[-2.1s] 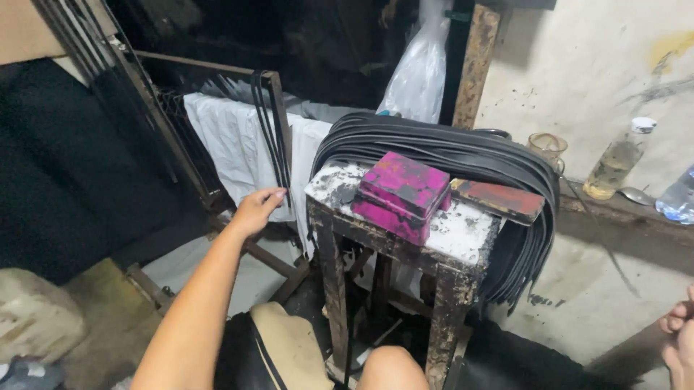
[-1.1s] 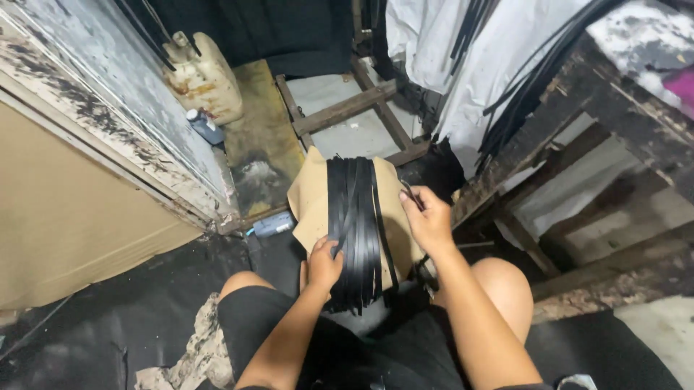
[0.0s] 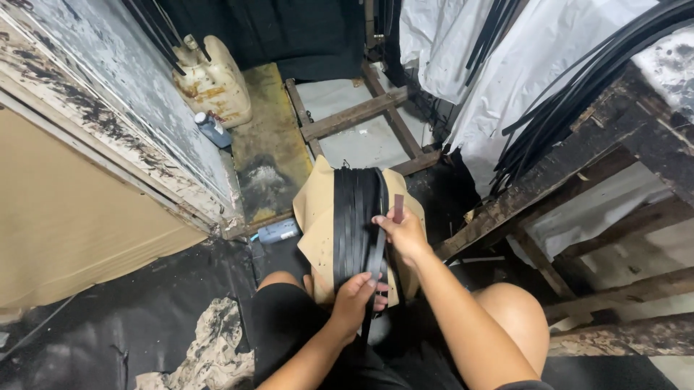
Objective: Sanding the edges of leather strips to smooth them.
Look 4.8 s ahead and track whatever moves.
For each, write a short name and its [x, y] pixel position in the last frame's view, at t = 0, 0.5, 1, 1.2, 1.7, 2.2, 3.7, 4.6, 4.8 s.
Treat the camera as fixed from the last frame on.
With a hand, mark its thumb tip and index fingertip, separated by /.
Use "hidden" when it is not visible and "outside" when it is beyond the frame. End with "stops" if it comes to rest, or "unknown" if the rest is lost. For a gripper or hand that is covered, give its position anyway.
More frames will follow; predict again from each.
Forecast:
black leather strip: [378, 244] [373, 242] [372, 225] [363, 208] [385, 213] [379, 219] [382, 217] [370, 221] [369, 224]
small reddish-brown sandpaper piece: [398, 208] [385, 220] [402, 203] [401, 217] [378, 244] [361, 279] [380, 236] [349, 270] [366, 243]
left hand: [372, 277]/[380, 275] [368, 274]/[375, 271] [362, 266]/[364, 250] [353, 249]/[353, 226] [370, 255]/[377, 227] [365, 268]/[371, 231] [365, 275]/[373, 244] [351, 267]/[362, 240] [354, 280]/[363, 250]
right hand: [374, 222]/[385, 223] [371, 232]/[381, 230] [397, 213]/[403, 205] [399, 225]/[398, 211] [396, 251]/[384, 238] [376, 271]/[365, 270] [388, 246]/[380, 233] [370, 274]/[357, 261] [377, 255]/[368, 240]

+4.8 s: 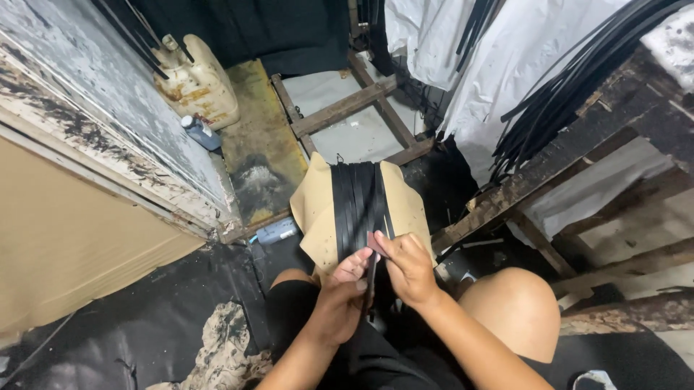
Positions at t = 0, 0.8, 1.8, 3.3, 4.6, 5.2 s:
black leather strip: [376, 223] [365, 238] [369, 243] [362, 260] [352, 261] [353, 269]
small reddish-brown sandpaper piece: [375, 243] [364, 248] [360, 270] [357, 289] [346, 281] [361, 249]
left hand: [366, 281]/[371, 250] [351, 284]/[362, 251] [356, 278]/[366, 249] [357, 279]/[362, 246] [346, 280]/[354, 243] [348, 263]/[351, 242]
right hand: [387, 254]/[377, 240] [372, 266]/[361, 253] [375, 272]/[365, 258] [367, 283]/[355, 281] [371, 278]/[350, 267] [373, 256]/[366, 236]

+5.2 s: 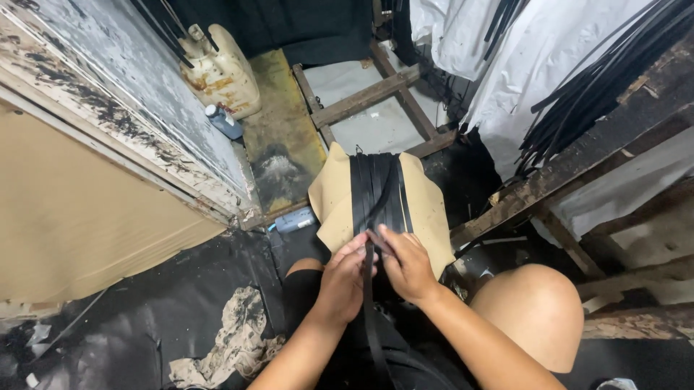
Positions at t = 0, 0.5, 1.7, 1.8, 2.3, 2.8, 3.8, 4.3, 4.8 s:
black leather strip: [369, 260] [370, 268] [376, 276] [371, 279] [367, 284] [373, 280] [373, 286] [368, 291] [362, 300]
small reddish-brown sandpaper piece: [376, 239] [378, 242] [381, 244] [380, 249] [375, 265] [394, 233] [388, 241] [389, 238] [370, 276]
left hand: [364, 253]/[367, 233] [373, 257]/[373, 223] [377, 265]/[381, 233] [372, 259]/[380, 236] [375, 269]/[379, 231] [374, 273]/[382, 236] [376, 271]/[381, 243] [375, 274]/[379, 242] [376, 271]/[375, 240]
right hand: [388, 248]/[382, 227] [390, 258]/[379, 243] [403, 250]/[388, 239] [400, 252]/[387, 242] [396, 272]/[385, 259] [409, 249]/[395, 236] [405, 248]/[393, 238] [403, 251]/[393, 237] [396, 281]/[378, 265]

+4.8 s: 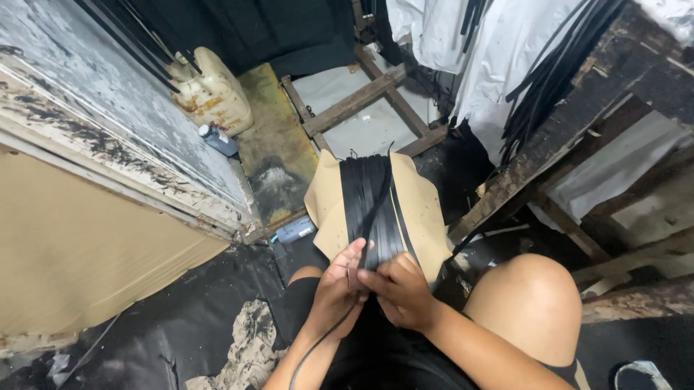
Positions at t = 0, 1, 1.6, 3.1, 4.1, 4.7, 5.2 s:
black leather strip: [354, 303] [353, 306] [348, 314] [336, 319] [331, 323] [332, 326] [336, 333]
small reddish-brown sandpaper piece: [356, 280] [369, 245] [363, 253] [359, 269] [357, 278] [354, 277] [375, 236]
right hand: [382, 282]/[363, 267] [388, 253]/[371, 244] [384, 261]/[368, 249] [381, 273]/[363, 263] [378, 280]/[358, 268] [380, 278]/[361, 266] [394, 249]/[374, 239]

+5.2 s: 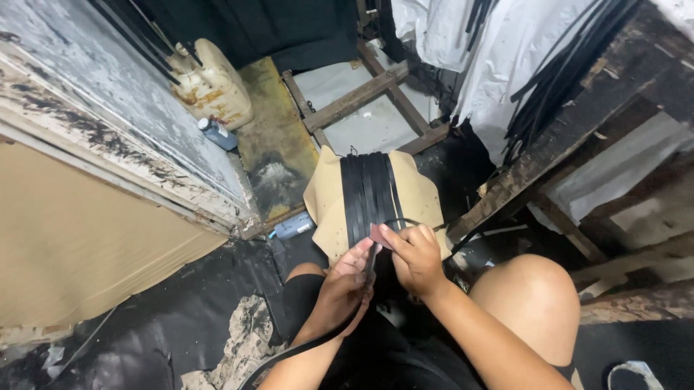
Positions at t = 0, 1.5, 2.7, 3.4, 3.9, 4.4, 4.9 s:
black leather strip: [336, 331] [338, 338] [339, 347] [343, 350] [338, 350] [344, 350] [338, 356]
small reddish-brown sandpaper piece: [378, 235] [381, 237] [381, 234] [377, 242] [370, 254] [379, 236] [380, 236]
right hand: [397, 249]/[377, 238] [396, 251]/[379, 238] [394, 248]/[379, 237] [385, 267]/[370, 250] [394, 256]/[376, 245] [393, 243]/[381, 230] [392, 255]/[376, 242]

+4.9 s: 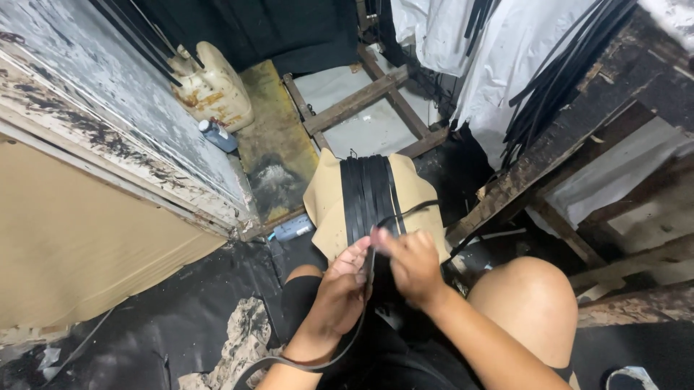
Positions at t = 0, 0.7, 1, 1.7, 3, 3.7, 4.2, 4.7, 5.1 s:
black leather strip: [336, 359] [332, 355] [329, 357] [334, 363] [324, 372] [325, 370] [336, 371] [345, 372] [343, 373]
small reddish-brown sandpaper piece: [378, 238] [363, 273] [365, 265] [379, 237] [358, 290] [366, 278] [361, 288] [383, 237] [362, 276]
left hand: [365, 278]/[369, 238] [363, 281]/[369, 235] [367, 276]/[368, 238] [370, 272]/[375, 251] [365, 280]/[368, 239] [366, 285]/[371, 243] stops
right hand: [390, 257]/[374, 244] [383, 280]/[368, 263] [386, 272]/[368, 258] [395, 242]/[383, 231] [382, 290]/[360, 278] [381, 276]/[368, 268] [387, 286]/[368, 275] [394, 255]/[375, 245] [389, 277]/[371, 264]

